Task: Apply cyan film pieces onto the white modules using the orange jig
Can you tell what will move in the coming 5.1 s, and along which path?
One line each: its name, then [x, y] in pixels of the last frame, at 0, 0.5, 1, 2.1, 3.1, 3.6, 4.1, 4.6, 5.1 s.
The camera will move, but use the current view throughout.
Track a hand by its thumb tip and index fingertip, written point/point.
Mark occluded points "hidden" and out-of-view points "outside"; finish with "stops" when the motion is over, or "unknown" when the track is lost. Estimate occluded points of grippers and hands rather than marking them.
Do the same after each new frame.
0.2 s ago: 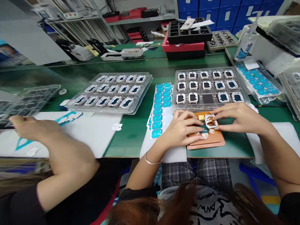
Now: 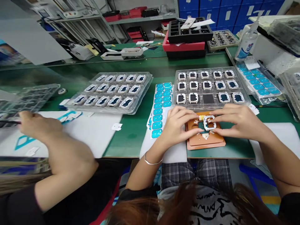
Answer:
white square module: [210, 122] [203, 126] [204, 126] [205, 125] [205, 130] [206, 131] [206, 132] [206, 133] [203, 130]
cyan film piece: [202, 128] [203, 127] [204, 126] [205, 124] [206, 130] [207, 131] [208, 132] [208, 133] [205, 130]
left hand: [203, 132]/[200, 119] [204, 136]/[201, 120] [207, 137]/[205, 119] [206, 132]/[200, 120] [209, 143]/[202, 129] [210, 144]/[205, 129] [210, 144]/[205, 130] [210, 147]/[206, 129] [207, 143]/[199, 129]
right hand: [214, 127]/[210, 124] [209, 131]/[207, 129] [208, 132]/[207, 127] [211, 128]/[202, 118] [207, 132]/[197, 120] [212, 131]/[198, 124] [211, 132]/[198, 125] [209, 131]/[198, 127] [208, 130]/[197, 118]

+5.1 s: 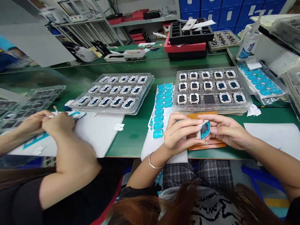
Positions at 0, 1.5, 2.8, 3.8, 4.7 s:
white square module: [204, 130] [206, 136] [208, 138] [209, 138] [211, 138]
cyan film piece: [205, 130] [207, 136] [209, 139] [210, 139] [211, 139]
left hand: [208, 143]/[200, 129] [211, 152]/[197, 139] [211, 155]/[201, 139] [211, 154]/[204, 138] [212, 153]/[204, 138]
right hand: [209, 131]/[197, 119] [209, 130]/[200, 125] [209, 133]/[202, 130] [206, 135]/[201, 131] [206, 137]/[202, 132]

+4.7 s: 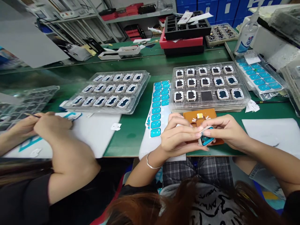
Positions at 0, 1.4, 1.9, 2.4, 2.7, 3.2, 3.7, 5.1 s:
white square module: [207, 136] [202, 131] [204, 131] [205, 132] [205, 132] [206, 133] stops
cyan film piece: [208, 137] [203, 131] [205, 131] [206, 132] [206, 132] [207, 133] [209, 135] [208, 132]
left hand: [208, 151]/[200, 136] [202, 147]/[195, 125] [206, 148]/[199, 127] [207, 148]/[199, 127] [207, 148]/[199, 128] [207, 150]/[201, 129] [208, 151]/[204, 130] [209, 145]/[203, 129]
right hand: [202, 135]/[198, 130] [203, 127]/[192, 124] [202, 127]/[192, 122] [201, 127]/[193, 124] [201, 127]/[194, 125] [201, 128]/[194, 127] [202, 132]/[197, 130] [202, 127]/[196, 129]

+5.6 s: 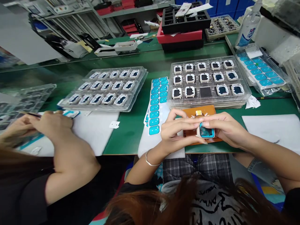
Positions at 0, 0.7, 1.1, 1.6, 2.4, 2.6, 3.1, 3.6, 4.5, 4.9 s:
white square module: [206, 130] [206, 131] [206, 131] [196, 127] [195, 131] [194, 128] [195, 127] [199, 127] [201, 131] [201, 131]
cyan film piece: [207, 130] [207, 131] [207, 131] [196, 126] [196, 131] [195, 128] [195, 127] [201, 127] [203, 130] hidden
left hand: [208, 144]/[203, 126] [208, 146]/[204, 126] [208, 147]/[204, 127] [192, 132]/[193, 119] [186, 130]/[197, 119] [185, 121]/[198, 114] [186, 127]/[198, 113] [204, 149]/[199, 112] [206, 146]/[207, 116] [207, 147]/[207, 117]
right hand: [201, 125]/[196, 128] [200, 126]/[196, 129] [200, 126]/[197, 130] [205, 129]/[197, 131] [199, 138]/[195, 137] [199, 136]/[198, 138] [199, 138]/[200, 139] [202, 127]/[207, 138] [205, 127]/[209, 139] [206, 129]/[209, 139]

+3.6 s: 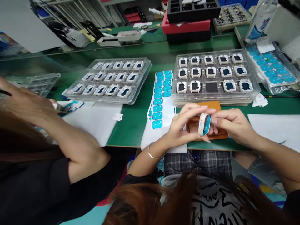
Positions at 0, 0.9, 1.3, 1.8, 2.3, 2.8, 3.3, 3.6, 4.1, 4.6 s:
white square module: [204, 124] [205, 128] [205, 128] [204, 129] [204, 129] [205, 129] [205, 130] [206, 131] [199, 125] [201, 124]
cyan film piece: [207, 124] [208, 128] hidden hidden hidden hidden hidden hidden [200, 125] [202, 124]
left hand: [208, 147]/[207, 108] [211, 144]/[214, 113] [211, 145]/[215, 114] [212, 146]/[214, 114] [212, 147]/[215, 114] [212, 147]/[216, 116] [212, 146]/[216, 117] [212, 147]/[216, 117] [207, 144]/[201, 114] [207, 143]/[203, 111]
right hand: [207, 124]/[211, 136] [210, 125]/[214, 137] [211, 127]/[214, 137] [210, 126]/[214, 136] [211, 126]/[214, 136] [212, 127]/[213, 137] [215, 127]/[215, 137] [211, 127]/[213, 137] [208, 136]/[202, 132] [207, 131]/[206, 136]

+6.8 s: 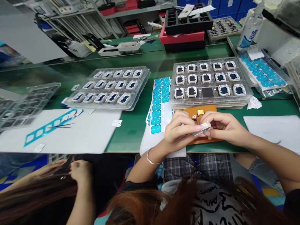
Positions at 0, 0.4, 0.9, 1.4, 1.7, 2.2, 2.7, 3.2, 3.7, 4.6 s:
white square module: [203, 129] [202, 108] [208, 87] [207, 91] stops
white square module: [230, 65] [230, 65] [230, 65] [230, 65] [232, 64] [229, 61] [203, 117] [210, 111] [210, 113] [200, 120]
cyan film piece: hidden [202, 108] [205, 98] [207, 91] stops
left hand: [203, 134]/[204, 127] [200, 122]/[190, 100] [167, 100]/[166, 98] [170, 100]/[165, 98] [171, 101]/[166, 100] [172, 102]/[166, 100] [166, 100]/[164, 98] [201, 124]/[205, 123] [205, 132]/[203, 125] [203, 130]/[199, 116]
right hand: [202, 135]/[202, 131] [209, 115]/[208, 110] [211, 87]/[207, 84] [227, 71]/[223, 72] [237, 64]/[230, 62] [228, 62]/[228, 58] [217, 118]/[214, 115] [217, 119]/[214, 112] [215, 120]/[214, 116] [207, 125]/[206, 123]

